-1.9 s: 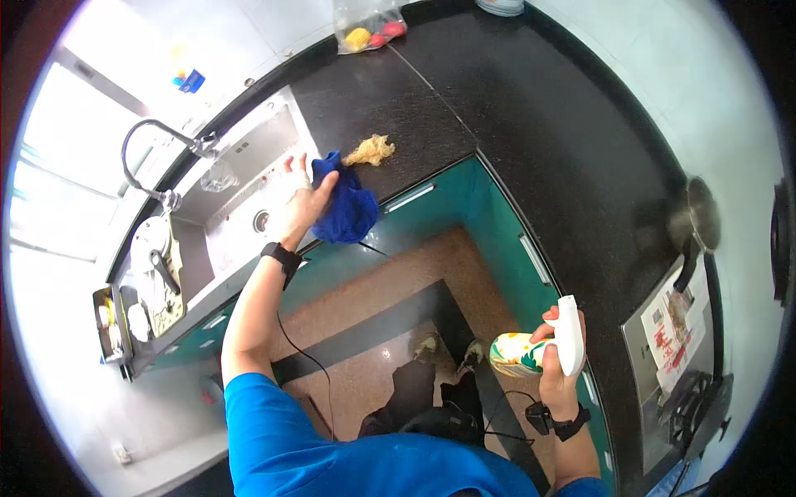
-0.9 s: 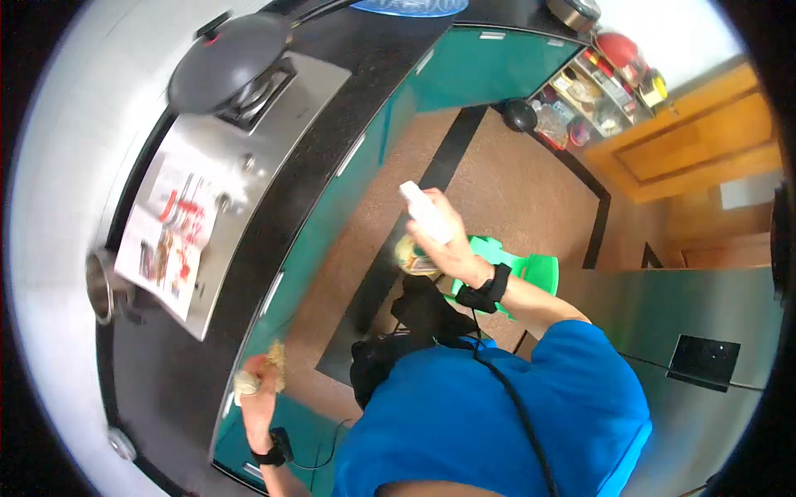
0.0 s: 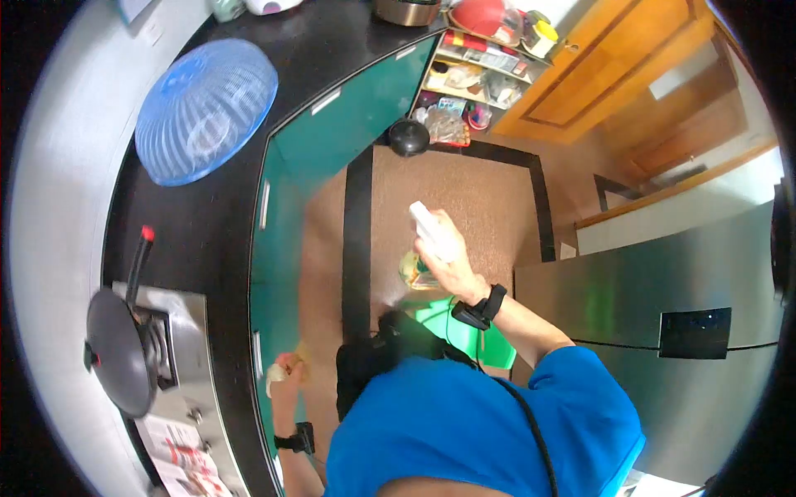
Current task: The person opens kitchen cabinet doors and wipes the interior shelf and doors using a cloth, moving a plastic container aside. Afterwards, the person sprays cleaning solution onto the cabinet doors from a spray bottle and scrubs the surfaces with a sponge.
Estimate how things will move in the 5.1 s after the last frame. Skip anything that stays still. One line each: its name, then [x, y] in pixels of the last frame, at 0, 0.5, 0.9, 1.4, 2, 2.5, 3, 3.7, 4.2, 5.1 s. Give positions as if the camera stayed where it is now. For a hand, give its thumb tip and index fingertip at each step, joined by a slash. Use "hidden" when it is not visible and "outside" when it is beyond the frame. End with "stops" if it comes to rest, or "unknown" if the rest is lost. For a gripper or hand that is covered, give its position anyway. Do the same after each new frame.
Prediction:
spray bottle with white trigger: [423, 252] [435, 151] [451, 127] [489, 79] [462, 41] [404, 45] [354, 114] [362, 165] [339, 211] [323, 187]
tan loofah sponge: [298, 362] [313, 183] [320, 150] [362, 118] [358, 97] [344, 133] [343, 155] [346, 199] [336, 242] [333, 253]
left hand: [299, 359]/[296, 352] [312, 179]/[312, 175] [321, 144]/[321, 139] [364, 114]/[362, 111] [360, 96]/[357, 94] [342, 126]/[341, 130] [342, 153]/[340, 155] [349, 201]/[342, 202] [337, 243]/[332, 244] [336, 254]/[328, 254]
right hand: [414, 241]/[417, 223] [425, 149]/[434, 133] [444, 121]/[453, 106] [478, 77]/[483, 68] [452, 41]/[457, 33] [398, 49]/[393, 38] [355, 121]/[344, 113] [352, 163]/[343, 159] [324, 214]/[316, 209] [307, 167]/[300, 169]

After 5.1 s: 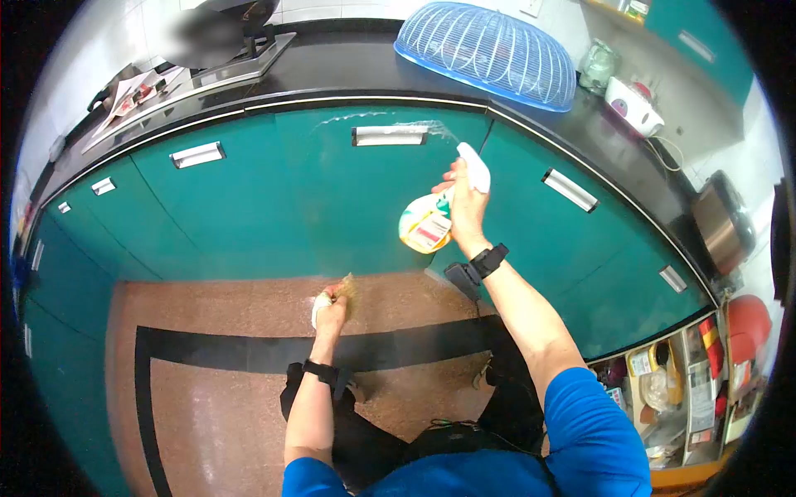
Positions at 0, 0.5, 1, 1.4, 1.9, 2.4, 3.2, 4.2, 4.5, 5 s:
spray bottle with white trigger: [435, 211] [410, 228] [395, 228] [428, 238] [400, 283] [438, 288] [587, 269] [605, 292] [581, 310] [535, 329]
tan loofah sponge: [346, 291] [348, 291] [344, 289] [341, 290] [335, 290] [324, 294] [404, 282] [405, 285] [397, 290] [390, 293]
left hand: [343, 294]/[342, 283] [343, 295]/[344, 283] [339, 296]/[339, 283] [336, 296]/[336, 282] [330, 292]/[326, 284] [321, 294]/[316, 287] [402, 278]/[400, 273] [404, 283]/[403, 276] [396, 289]/[395, 281] [389, 291]/[389, 282]
right hand: [456, 159]/[451, 157] [407, 176]/[409, 171] [385, 177]/[389, 168] [438, 185]/[438, 183] [377, 251]/[385, 247] [446, 249]/[449, 242] [613, 223]/[610, 218] [628, 256]/[626, 252] [596, 272]/[594, 271] [534, 299]/[539, 300]

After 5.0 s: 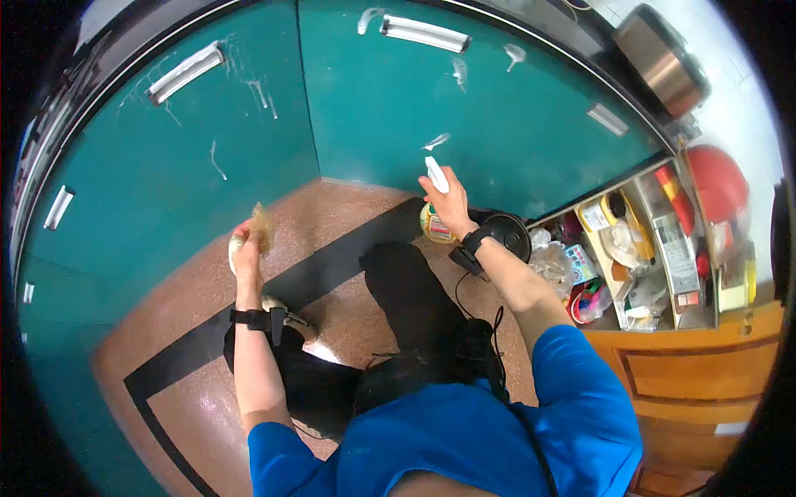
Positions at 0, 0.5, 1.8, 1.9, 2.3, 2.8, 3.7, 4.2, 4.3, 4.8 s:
spray bottle with white trigger: [438, 209] [407, 187] [593, 175] [597, 176] [588, 178] [560, 176] [559, 119] [613, 45] [620, 34] [582, 156]
tan loofah sponge: [260, 227] [259, 225] [269, 227] [271, 226] [276, 223] [281, 222] [275, 213] [284, 207] [285, 206] [305, 207]
left hand: [256, 227]/[255, 217] [254, 228]/[252, 219] [269, 229]/[265, 219] [271, 228]/[266, 218] [276, 227]/[273, 216] [278, 223]/[275, 215] [271, 213]/[268, 208] unknown
right hand: [422, 173]/[432, 172] [376, 156]/[388, 149] [632, 142]/[622, 138] [637, 146]/[626, 143] [616, 140]/[609, 133] [573, 134]/[571, 128] [619, 43]/[595, 55] unknown

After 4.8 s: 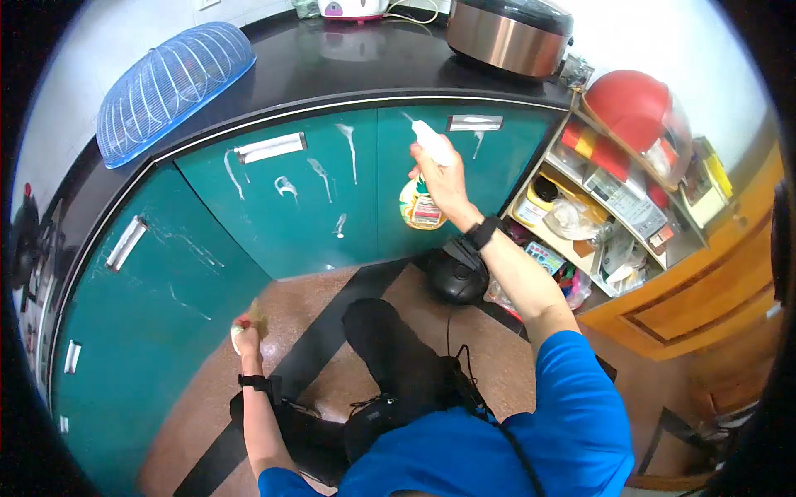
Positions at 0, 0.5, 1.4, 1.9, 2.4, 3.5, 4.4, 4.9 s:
spray bottle with white trigger: [424, 190] [483, 174] [495, 187] [492, 195] [497, 205] [432, 230] [428, 263] [466, 268]
tan loofah sponge: [254, 316] [268, 309] [275, 292] [256, 310] [256, 299] [278, 298] [321, 280] [337, 277]
left hand: [253, 320]/[249, 312] [267, 310]/[263, 302] [271, 295]/[267, 284] [252, 314]/[248, 302] [251, 306]/[247, 293] [275, 303]/[270, 290] [317, 283]/[314, 272] [334, 279]/[331, 270]
right hand: [413, 148]/[415, 143] [523, 126]/[521, 122] [532, 152]/[526, 145] [528, 157]/[517, 153] [535, 167]/[527, 160] [448, 196]/[451, 193] [442, 231]/[449, 232] [482, 233]/[483, 237]

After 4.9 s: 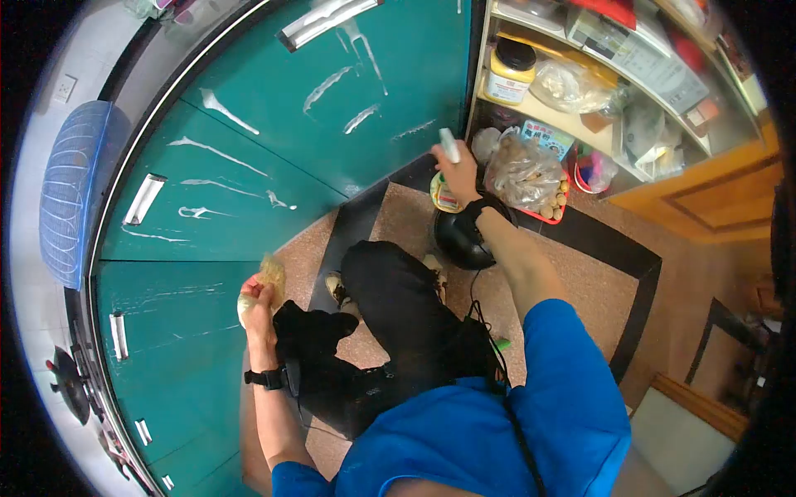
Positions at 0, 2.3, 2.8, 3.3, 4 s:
spray bottle with white trigger: [446, 180] hidden hidden [133, 39] [133, 39]
tan loofah sponge: [271, 278] hidden [268, 257] [343, 240] [401, 296]

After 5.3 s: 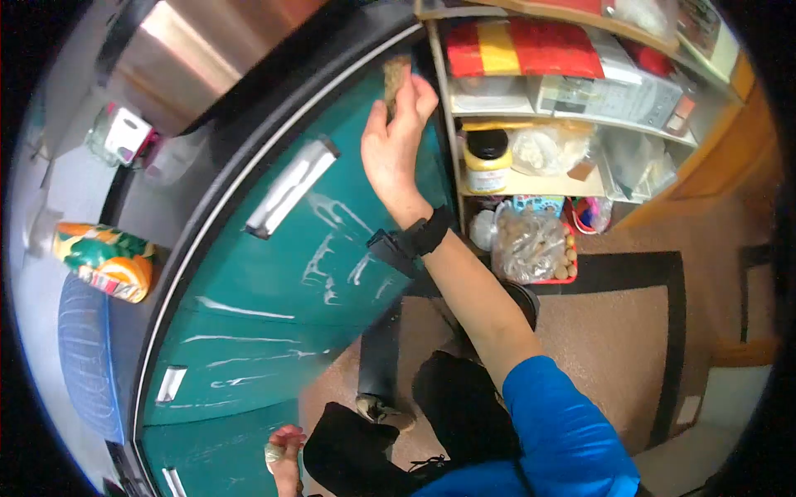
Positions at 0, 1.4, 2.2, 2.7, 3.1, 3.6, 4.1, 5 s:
tan loofah sponge: [397, 82] [299, 198] [199, 319] [214, 268] [317, 293] [363, 263] [397, 206] [401, 159]
left hand: [295, 434]/[290, 427] [285, 472]/[280, 466] [285, 484]/[281, 478] [288, 477]/[285, 472] [287, 470]/[283, 464] [272, 438]/[258, 424] [220, 373]/[200, 346] [372, 325]/[374, 298]
right hand: [380, 105]/[401, 72] [306, 227]/[298, 186] [223, 319]/[214, 320] [238, 277]/[227, 277] [324, 286]/[320, 286] [360, 261]/[360, 258] [389, 194]/[393, 190] [406, 187]/[411, 169]

